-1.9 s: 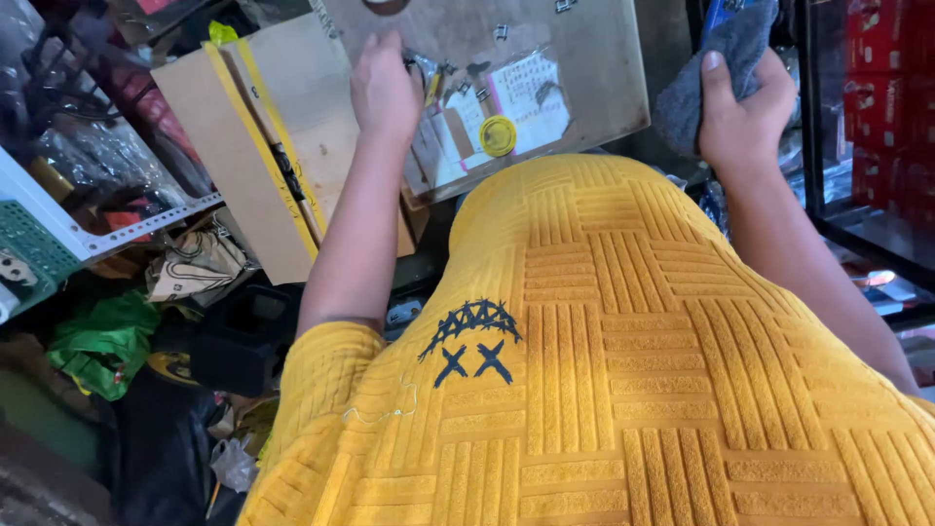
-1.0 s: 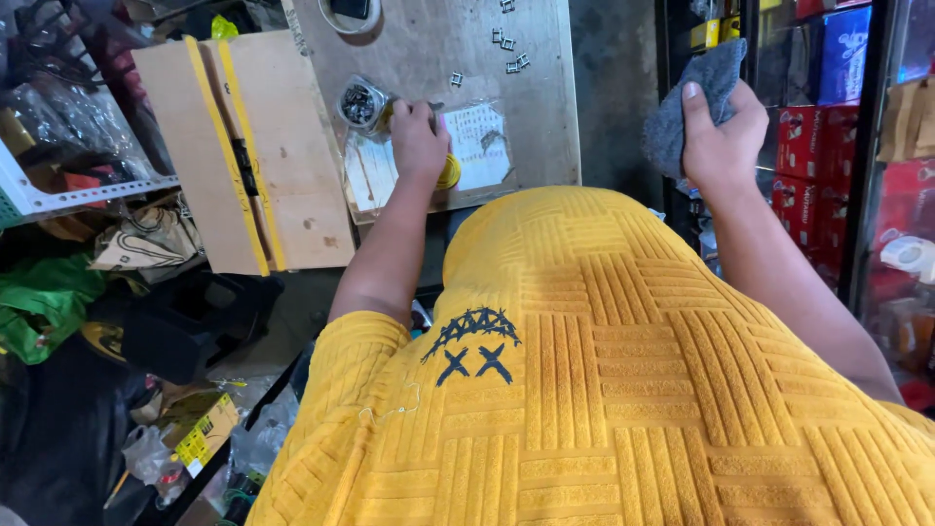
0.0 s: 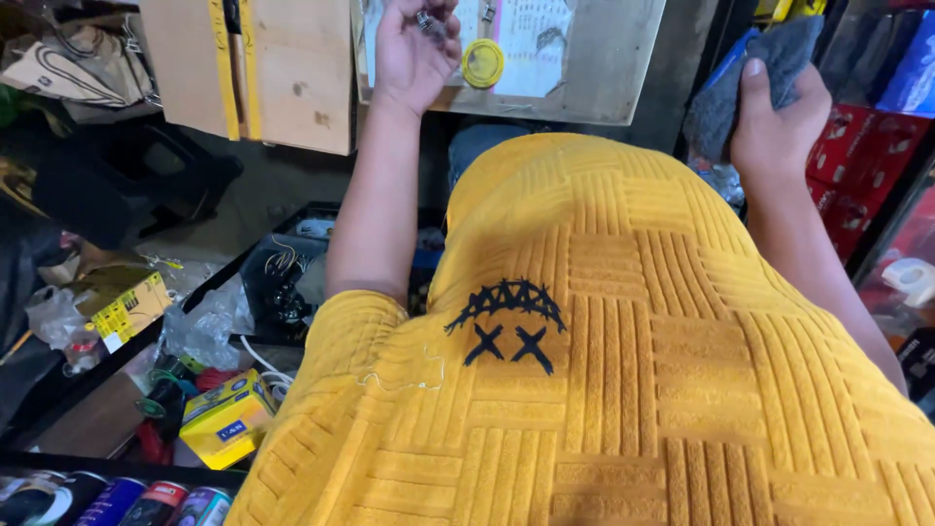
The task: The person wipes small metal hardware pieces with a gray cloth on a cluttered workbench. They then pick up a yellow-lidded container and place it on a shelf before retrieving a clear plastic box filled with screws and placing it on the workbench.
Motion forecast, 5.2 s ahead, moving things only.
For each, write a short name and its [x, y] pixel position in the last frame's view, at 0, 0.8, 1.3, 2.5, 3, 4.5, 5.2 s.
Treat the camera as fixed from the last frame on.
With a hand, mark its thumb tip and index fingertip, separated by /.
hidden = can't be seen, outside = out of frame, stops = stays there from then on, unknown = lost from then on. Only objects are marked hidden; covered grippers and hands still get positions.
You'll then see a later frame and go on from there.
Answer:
gray cloth: [742, 85] [734, 139] [734, 182] [544, 6] outside [464, 0] outside
small bunch of metal clips: [430, 23] outside hidden [490, 11] outside outside outside
left hand: [421, 0]/[437, 0] outside outside [500, 10]/[515, 8] outside outside outside
right hand: [759, 61]/[754, 67] [739, 120]/[739, 137] [734, 164]/[738, 175] [536, 7]/[546, 15] outside outside outside

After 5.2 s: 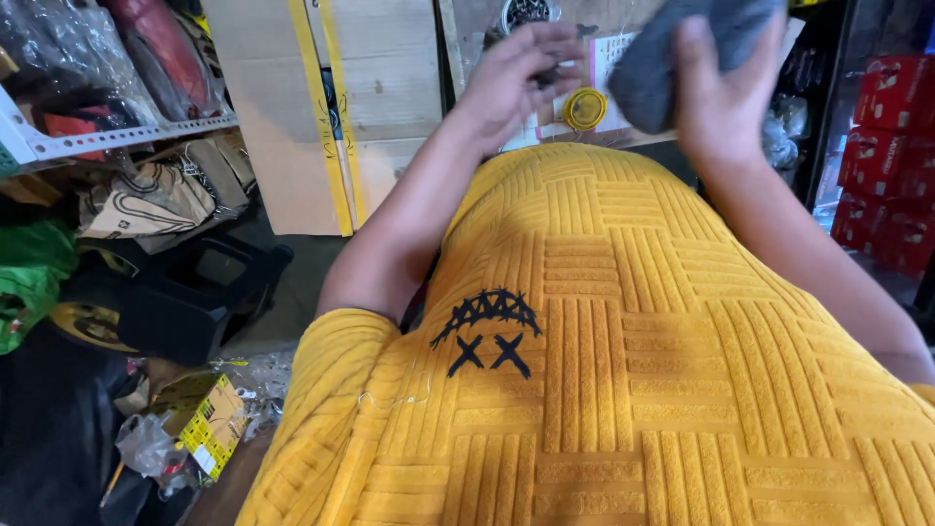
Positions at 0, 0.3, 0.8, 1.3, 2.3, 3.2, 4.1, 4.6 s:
gray cloth: [669, 61] [612, 62] [649, 58] [632, 67] [649, 58] [759, 47] [833, 17] [884, 4]
small bunch of metal clips: [546, 76] [569, 99] [578, 100] [568, 104] [566, 94] [587, 48] [687, 64] [746, 74]
left hand: [554, 56]/[571, 33] [578, 71]/[598, 50] [599, 65]/[601, 65] [593, 62]/[598, 64] [589, 63]/[590, 57] [592, 36]/[607, 9] [792, 16]/[783, 16] [780, 23]/[768, 23]
right hand: [691, 22]/outside [597, 87]/[597, 71] [617, 62]/[624, 65] [611, 73]/[623, 86] [634, 55]/[632, 59] [802, 26]/outside [818, 37]/[825, 11] [855, 9]/outside

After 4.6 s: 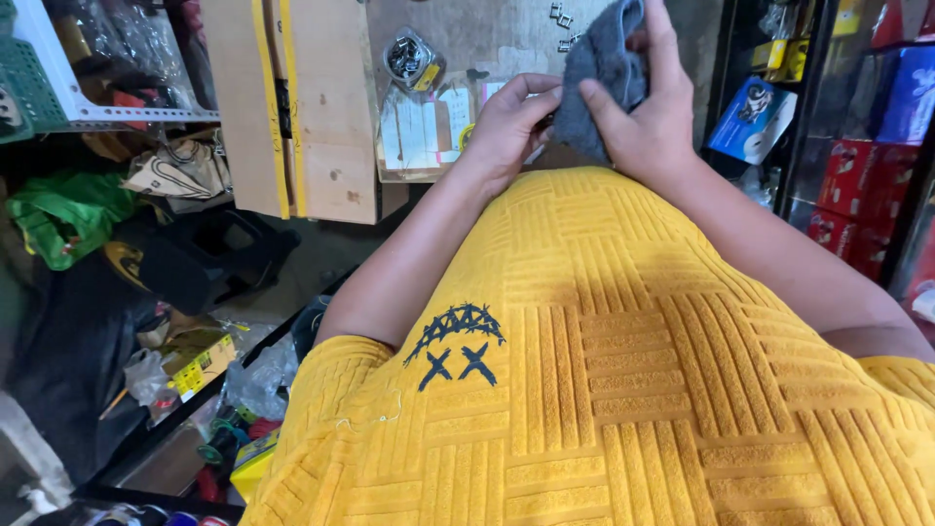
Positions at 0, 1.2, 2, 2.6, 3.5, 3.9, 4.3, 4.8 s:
gray cloth: [599, 80] [496, 121] [483, 110] [482, 118] [448, 97] [464, 102] [529, 124] [583, 130]
small bunch of metal clips: [542, 129] [473, 135] hidden hidden hidden hidden hidden hidden
left hand: [562, 89]/[558, 88] [484, 98]/[487, 97] [433, 92]/[435, 82] [385, 42]/[387, 37] [453, 91]/[458, 79] [454, 113]/[470, 82] [387, 61]/[381, 49] [374, 67]/[367, 57]
right hand: [589, 83]/outside [482, 109]/[502, 120] [482, 84]/[490, 78] [480, 93]/[501, 90] [437, 85]/[451, 87] [466, 106]/[466, 79] [546, 92]/[551, 92] [607, 93]/[610, 107]

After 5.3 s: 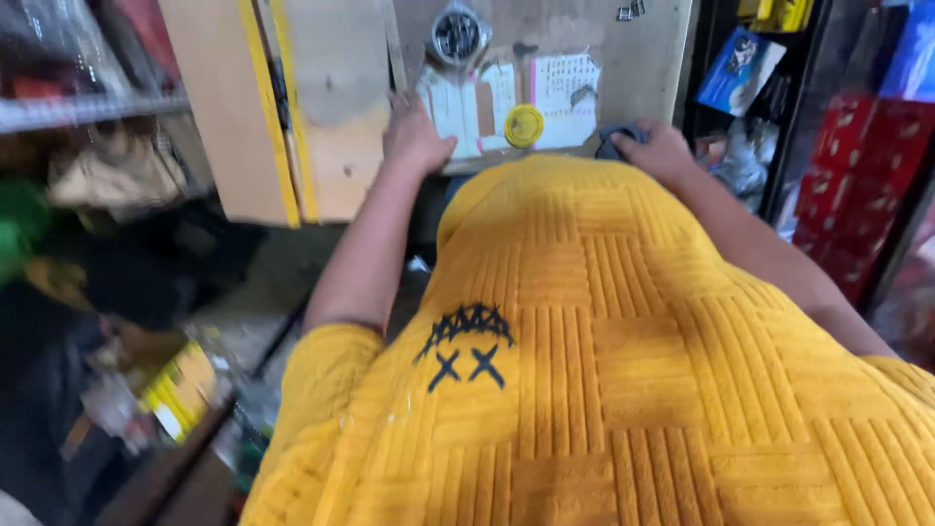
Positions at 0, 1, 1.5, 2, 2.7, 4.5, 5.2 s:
gray cloth: [619, 140] [796, 235] [782, 142] [800, 202] [796, 165] [787, 154] [598, 90]
larger bunch of metal clips: [630, 10] hidden hidden hidden [705, 8] hidden outside
right hand: [615, 140]/[626, 140] [805, 211]/[816, 224] [797, 112]/[799, 118] [809, 176]/[814, 182] [808, 138]/[811, 143] [782, 169]/[785, 182] [600, 65]/[607, 53]

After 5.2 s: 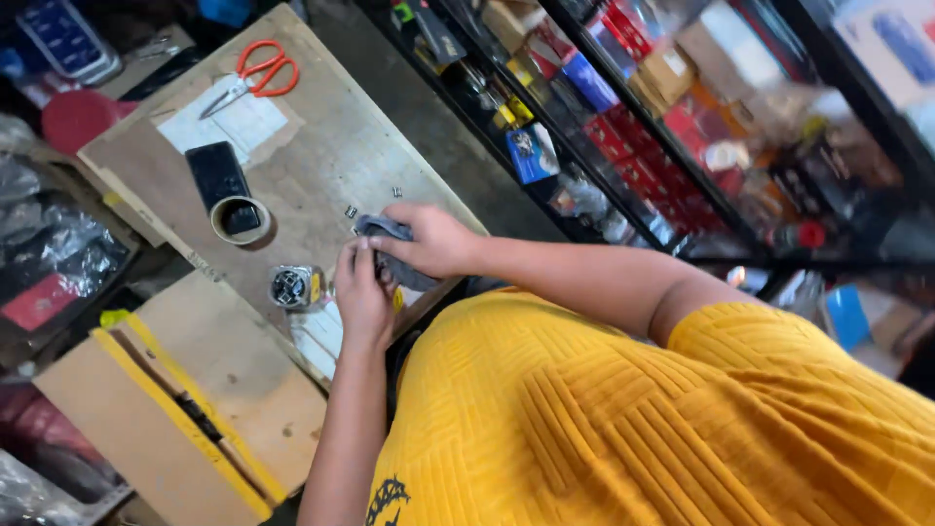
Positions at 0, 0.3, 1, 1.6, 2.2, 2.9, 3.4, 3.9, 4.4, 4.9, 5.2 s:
gray cloth: [394, 251] [395, 282] [428, 306] [401, 313] [375, 296] [512, 308] [429, 324] [377, 323] [380, 310] [414, 292] [369, 311]
larger bunch of metal clips: [380, 272] [382, 283] [388, 311] [329, 301] [279, 293] [429, 296] [395, 318] [358, 344] [333, 326] [316, 311] [368, 320]
left hand: [365, 239]/[377, 245] [370, 274]/[371, 260] [395, 287]/[402, 275] [378, 300]/[382, 290] [287, 274]/[291, 270] [433, 275]/[451, 272] [403, 284]/[413, 278] [340, 310]/[357, 314] [323, 303]/[330, 315] [298, 290]/[318, 279] [354, 287]/[369, 283]
right hand: [381, 239]/[383, 229] [376, 262]/[381, 254] [403, 287]/[406, 272] [385, 292]/[382, 283] [358, 274]/[366, 269] [508, 275]/[510, 278] [403, 323]/[423, 312] [355, 313]/[385, 311] [360, 302]/[364, 294] [395, 277]/[399, 263] [369, 324]/[360, 301]

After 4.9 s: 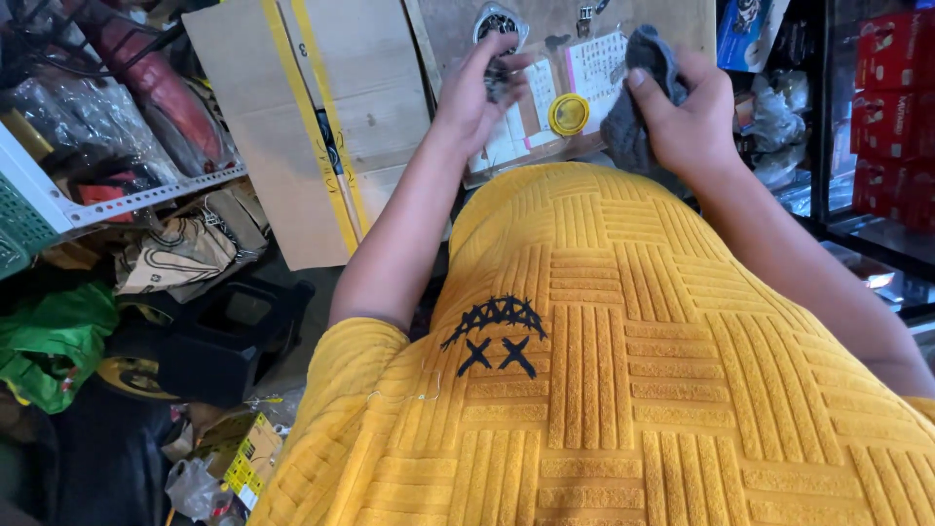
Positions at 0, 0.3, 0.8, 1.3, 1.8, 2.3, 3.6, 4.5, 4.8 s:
gray cloth: [638, 105] [581, 102] [617, 100] [612, 117] [639, 112] [656, 96] [617, 95] [712, 58] [725, 18]
larger bunch of metal clips: [500, 79] [556, 116] [564, 122] [564, 126] [568, 122] [571, 118] [576, 111] [646, 81] [580, 97]
left hand: [497, 41]/[519, 39] [567, 66]/[578, 72] [586, 87]/[592, 89] [581, 94]/[582, 99] [495, 16]/[498, 14] [579, 124]/[586, 87] [596, 66]/[595, 88] [687, 54]/[679, 65] [612, 70]/[610, 67]
right hand: [632, 74]/[641, 59] [572, 118]/[577, 84] [594, 102]/[617, 98] [599, 102]/[615, 109] [631, 87]/[650, 95] [659, 61]/[666, 56] [608, 67]/[620, 76] [697, 27]/[708, 31] outside

